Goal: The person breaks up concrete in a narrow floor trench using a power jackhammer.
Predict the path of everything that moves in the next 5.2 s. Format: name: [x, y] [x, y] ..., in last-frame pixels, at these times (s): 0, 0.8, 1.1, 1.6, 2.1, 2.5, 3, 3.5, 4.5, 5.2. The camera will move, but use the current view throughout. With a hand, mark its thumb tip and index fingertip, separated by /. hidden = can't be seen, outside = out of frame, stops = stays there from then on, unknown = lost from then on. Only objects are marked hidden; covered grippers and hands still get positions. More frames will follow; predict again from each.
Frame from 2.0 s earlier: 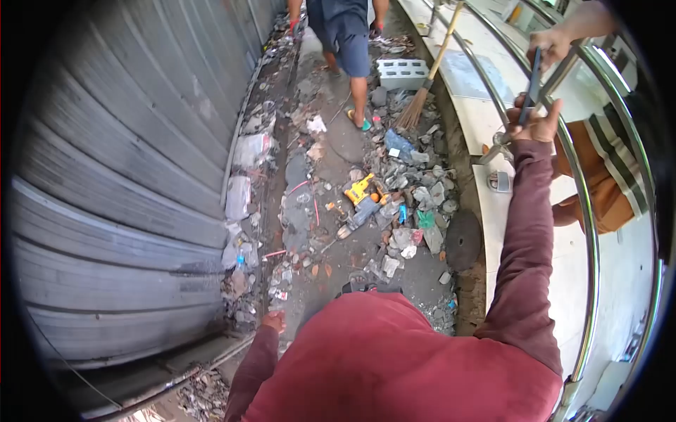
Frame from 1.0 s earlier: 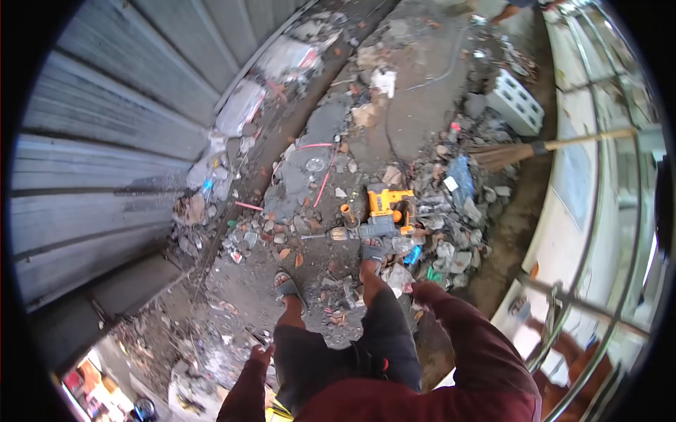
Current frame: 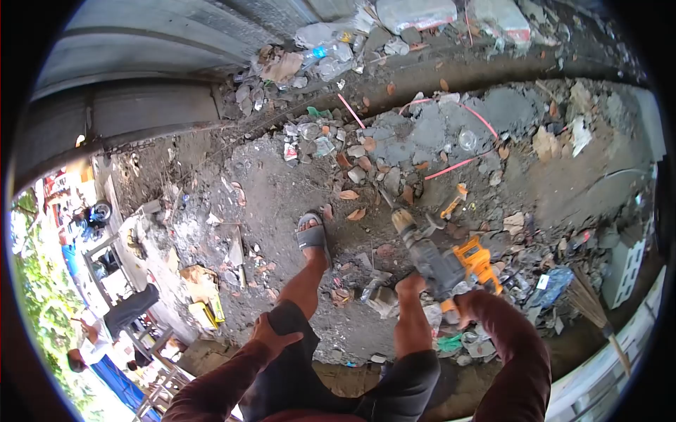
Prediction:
orange and grey power jackhammer: [448, 264] [351, 316] [440, 341] [449, 413] [484, 420] [498, 413] outside outside [380, 379] [387, 389]
left hand: [301, 338]/[268, 315] [282, 331]/[268, 312] [286, 316]/[278, 306] [317, 362]/[315, 346] [384, 402]/[381, 380] [411, 411]/[407, 385] [402, 412]/[399, 385] [366, 407]/[363, 378] [281, 373]/[283, 346] [268, 358]/[269, 332]
right hand: [459, 330]/[454, 315] [347, 366]/[356, 335] [375, 369]/[384, 329] outside/[411, 378] outside/[436, 409] outside/[469, 388] outside/[427, 411] outside/[363, 414] [293, 392]/[292, 361] [308, 408]/[306, 380]

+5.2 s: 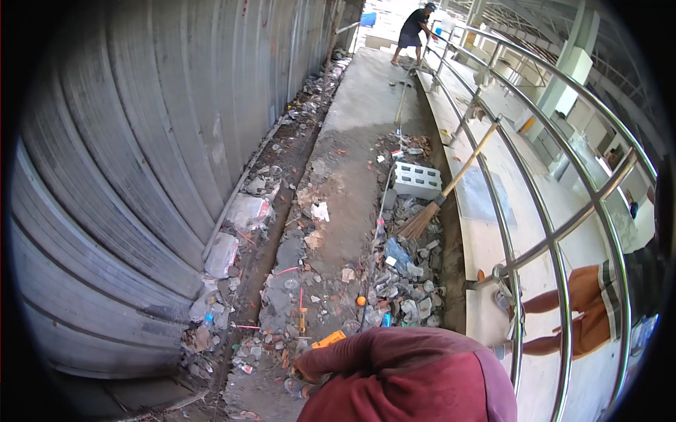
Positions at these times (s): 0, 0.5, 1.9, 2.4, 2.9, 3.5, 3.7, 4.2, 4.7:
orange and grey power jackhammer: [323, 344] [337, 342] [256, 394] [260, 362] [256, 354] [222, 391] [224, 394] [213, 395] [210, 382]
left hand: [279, 368]/[277, 369] [279, 367]/[277, 369] outside/[258, 418] [227, 378]/[243, 375] [242, 364]/[254, 364] [227, 386]/[236, 394] [228, 392]/[235, 398] [222, 410]/[230, 408] [214, 395]/[230, 396]
right hand: [315, 375]/[300, 367] [312, 373]/[308, 361] [263, 409]/[253, 398] [247, 402]/[236, 385] [241, 385]/[247, 370] [239, 406]/[236, 397] [229, 404]/[230, 398] [219, 404]/[220, 399] [212, 400]/[215, 396]

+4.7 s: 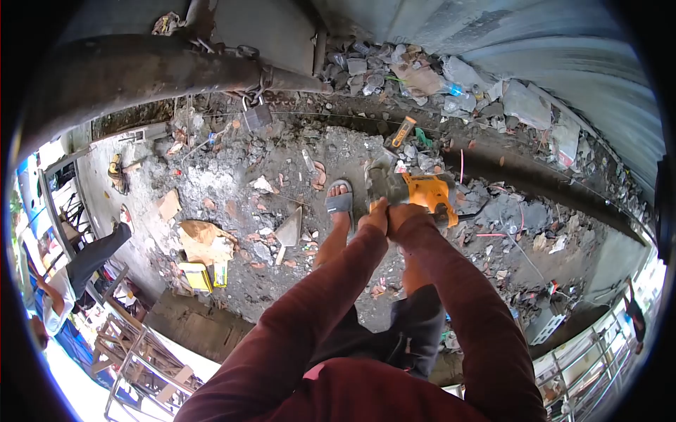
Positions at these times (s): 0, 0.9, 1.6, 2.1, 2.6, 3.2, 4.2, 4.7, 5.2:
orange and grey power jackhammer: [412, 193] [407, 167] [424, 228] [436, 230] [440, 213] [444, 209] [445, 207] [437, 219] [434, 219]
left hand: [383, 197]/[383, 214] [390, 182]/[389, 186] [392, 211]/[378, 193] [408, 189]/[423, 186] [403, 174]/[406, 170] [404, 151]/[409, 137] [343, 207]/[343, 209] [375, 240]/[369, 233] [361, 230]/[358, 223]
right hand: [387, 226]/[392, 220] [394, 203]/[397, 196] [414, 270]/[416, 247] [422, 270]/[419, 260] [437, 250]/[433, 241] [436, 246]/[433, 239] [443, 233]/[438, 225] [434, 243]/[434, 230] [434, 241]/[434, 232]

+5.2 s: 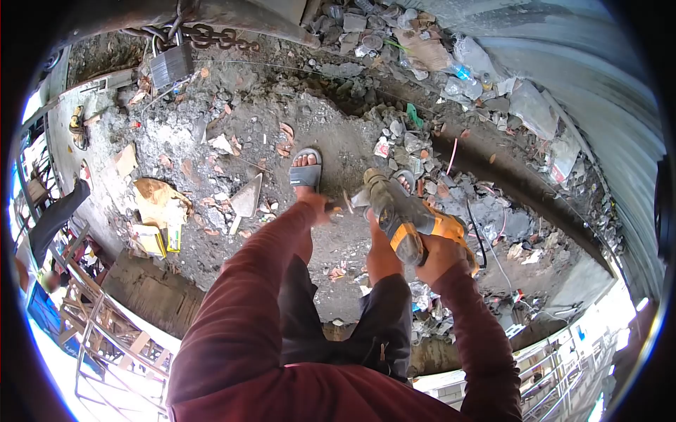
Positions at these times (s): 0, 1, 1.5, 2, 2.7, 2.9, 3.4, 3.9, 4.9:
orange and grey power jackhammer: [416, 222] [424, 215] [425, 218] [431, 217] [454, 186] [454, 181] [426, 163] [483, 230] [453, 189]
left hand: [325, 215]/[323, 205] [321, 211]/[324, 196] [333, 200]/[323, 190] [335, 200]/[329, 195] [360, 172]/[356, 166] [359, 165]/[355, 160] [355, 142]/[353, 140] [392, 193]/[391, 187] [382, 166]/[380, 162]
right hand: [415, 258]/[416, 244] [418, 259]/[416, 246] [423, 256]/[420, 241] [430, 256]/[428, 243] [455, 225]/[453, 213] [457, 209]/[457, 206] [429, 201]/[427, 188] [484, 274]/[486, 256] [454, 222]/[455, 217]

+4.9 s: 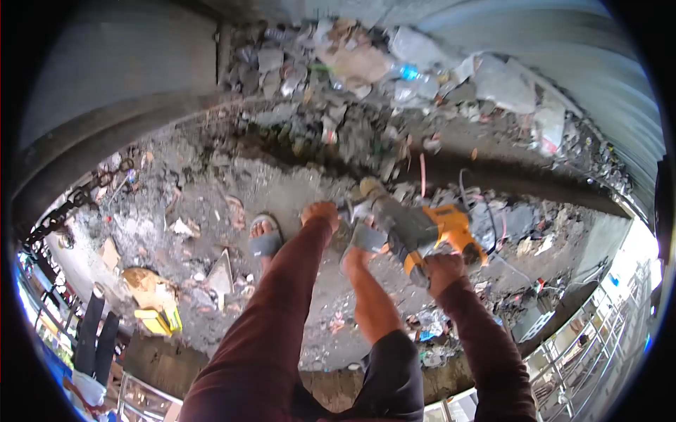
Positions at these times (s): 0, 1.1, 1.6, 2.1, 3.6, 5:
orange and grey power jackhammer: [423, 229] [362, 259] [351, 263] [349, 253] [299, 255] [275, 257]
left hand: [334, 221]/[332, 217] [257, 250]/[255, 243] [252, 251]/[250, 244] [256, 244]/[253, 237] [220, 237]/[214, 227] [200, 227]/[200, 221]
right hand: [430, 273]/[430, 267] [351, 322]/[357, 314] [330, 331]/[336, 322] [330, 323]/[331, 310] [275, 316]/[277, 304] [246, 309]/[250, 303]

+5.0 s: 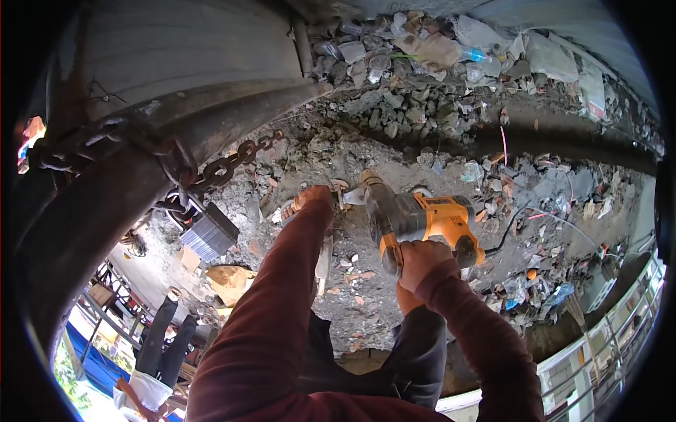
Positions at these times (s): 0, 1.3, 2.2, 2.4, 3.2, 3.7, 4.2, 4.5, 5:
orange and grey power jackhammer: [417, 217] [404, 197] [397, 233] [396, 213] [392, 196] [389, 198] [387, 212] [386, 209] [387, 205]
left hand: [326, 205]/[323, 199] [323, 184]/[322, 181] [300, 220]/[301, 217] [297, 204]/[296, 201] [299, 210]/[295, 206] [301, 214]/[296, 209] [305, 222]/[297, 212] [305, 223]/[298, 213] [310, 221]/[297, 207]
right hand: [406, 264]/[407, 258] [396, 235]/[395, 228] [387, 288]/[388, 271] [391, 259]/[393, 247] [382, 242]/[383, 235] [379, 248]/[380, 238] [374, 263]/[377, 259] [375, 261]/[378, 256] [383, 255]/[384, 250]

